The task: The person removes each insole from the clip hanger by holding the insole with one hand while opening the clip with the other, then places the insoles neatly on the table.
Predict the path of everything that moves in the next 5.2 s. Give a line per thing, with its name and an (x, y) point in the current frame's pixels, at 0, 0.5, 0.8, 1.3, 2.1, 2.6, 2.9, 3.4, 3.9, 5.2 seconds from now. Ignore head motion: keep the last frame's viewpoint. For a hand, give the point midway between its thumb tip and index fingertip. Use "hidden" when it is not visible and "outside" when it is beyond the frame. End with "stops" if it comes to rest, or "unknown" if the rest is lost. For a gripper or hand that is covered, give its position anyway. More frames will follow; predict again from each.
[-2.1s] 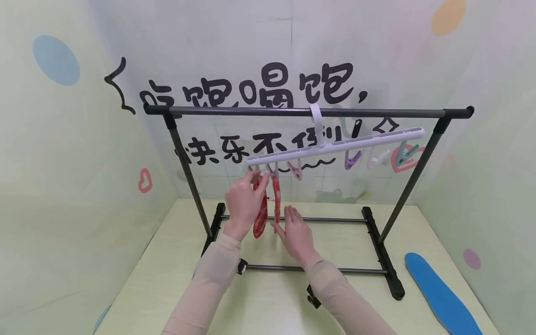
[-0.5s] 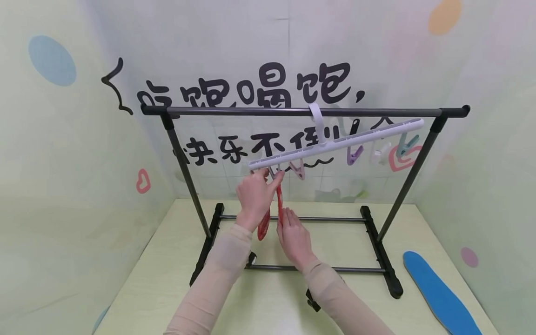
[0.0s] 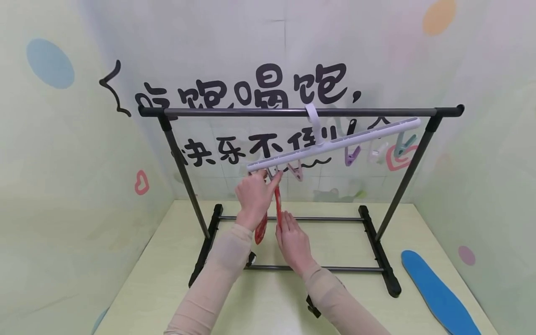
red patterned insole: (279, 207) (279, 208) (280, 208) (282, 209) (287, 211) (290, 216) (293, 217) (297, 220) (300, 220) (326, 220)
left hand: (269, 175) (268, 178) (268, 178) (268, 177) (268, 178) (268, 178) (266, 178) (265, 177) (265, 181) (280, 201)
right hand: (272, 219) (274, 221) (274, 222) (277, 223) (284, 226) (287, 232) (291, 235) (295, 237) (298, 238) (323, 235)

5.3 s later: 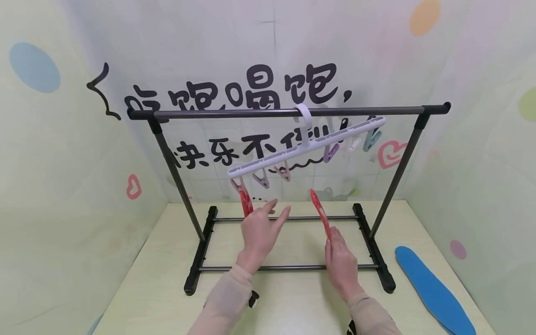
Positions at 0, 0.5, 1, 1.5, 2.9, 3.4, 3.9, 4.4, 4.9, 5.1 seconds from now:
red patterned insole: (323, 218) (343, 216) (366, 222) (389, 234) (428, 266) (433, 283) (437, 285) (434, 288) stops
left hand: (276, 204) (284, 210) (289, 213) (288, 213) (282, 217) (281, 218) (281, 220) (282, 223) (280, 222) (277, 220)
right hand: (321, 234) (342, 234) (368, 241) (392, 253) (434, 281) (421, 285) (414, 280) (395, 263) (350, 241) (335, 236)

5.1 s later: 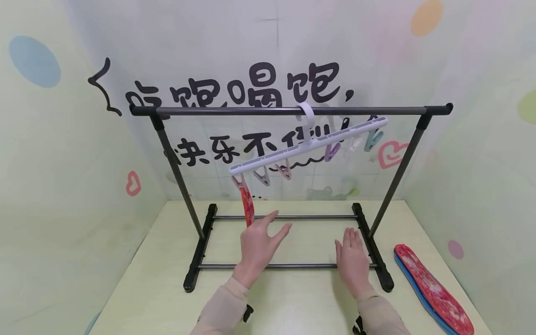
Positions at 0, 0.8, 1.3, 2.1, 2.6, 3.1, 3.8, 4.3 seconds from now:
left hand: (278, 218) (259, 210) (238, 200) (225, 189) (231, 185) (237, 183) stops
right hand: (334, 235) (300, 230) (285, 230) (258, 228) (246, 227) (244, 226) stops

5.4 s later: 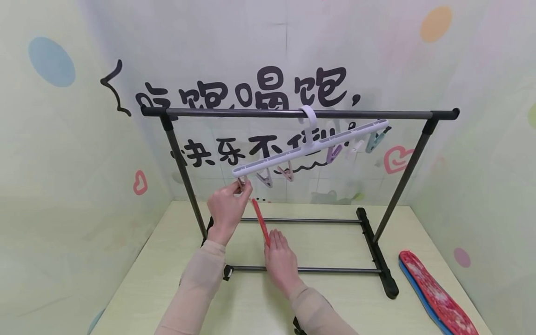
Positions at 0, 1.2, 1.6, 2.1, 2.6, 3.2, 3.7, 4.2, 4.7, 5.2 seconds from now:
red patterned insole: (262, 224) (272, 219) (281, 221) (299, 224) (319, 225) (341, 236) (359, 240) (394, 252) (431, 271) (439, 278)
left hand: (240, 185) (236, 189) (233, 189) (236, 194) (243, 209) (254, 221) (254, 229) (254, 234) stops
right hand: (260, 237) (273, 233) (282, 234) (298, 236) (322, 239) (345, 247) (363, 252) (398, 262) (436, 282) (443, 287)

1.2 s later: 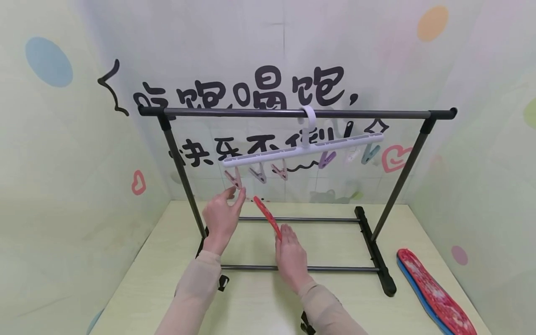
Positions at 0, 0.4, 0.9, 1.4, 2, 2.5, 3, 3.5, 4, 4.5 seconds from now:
red patterned insole: (271, 219) (279, 220) (297, 223) (318, 224) (339, 234) (357, 238) (391, 250) (429, 269) (436, 276) (432, 281)
left hand: (234, 189) (231, 189) (234, 194) (242, 208) (252, 220) (253, 229) (253, 233) stops
right hand: (271, 232) (280, 233) (297, 235) (320, 238) (343, 246) (360, 250) (395, 260) (433, 280) (440, 285) (429, 286)

